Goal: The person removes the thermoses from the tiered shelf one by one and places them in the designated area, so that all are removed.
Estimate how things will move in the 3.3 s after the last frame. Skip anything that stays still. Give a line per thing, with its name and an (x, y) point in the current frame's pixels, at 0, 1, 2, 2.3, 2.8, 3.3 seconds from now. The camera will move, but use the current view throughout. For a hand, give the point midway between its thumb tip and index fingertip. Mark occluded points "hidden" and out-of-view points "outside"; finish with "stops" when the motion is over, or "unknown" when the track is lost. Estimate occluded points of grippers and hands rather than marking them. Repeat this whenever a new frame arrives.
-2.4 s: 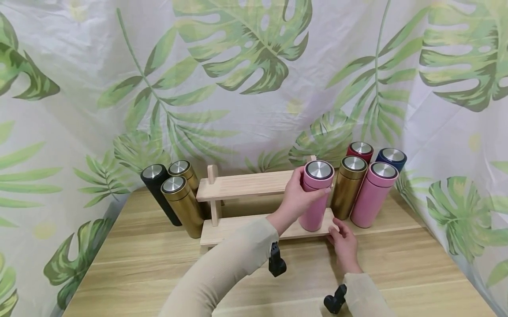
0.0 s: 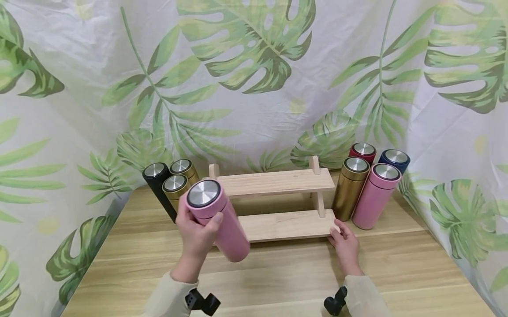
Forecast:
pink thermos with steel lid: (220, 222) (150, 233) (159, 221) (160, 219) (162, 216) (162, 216)
left hand: (203, 199) (126, 215) (138, 206) (139, 203) (145, 198) (146, 197)

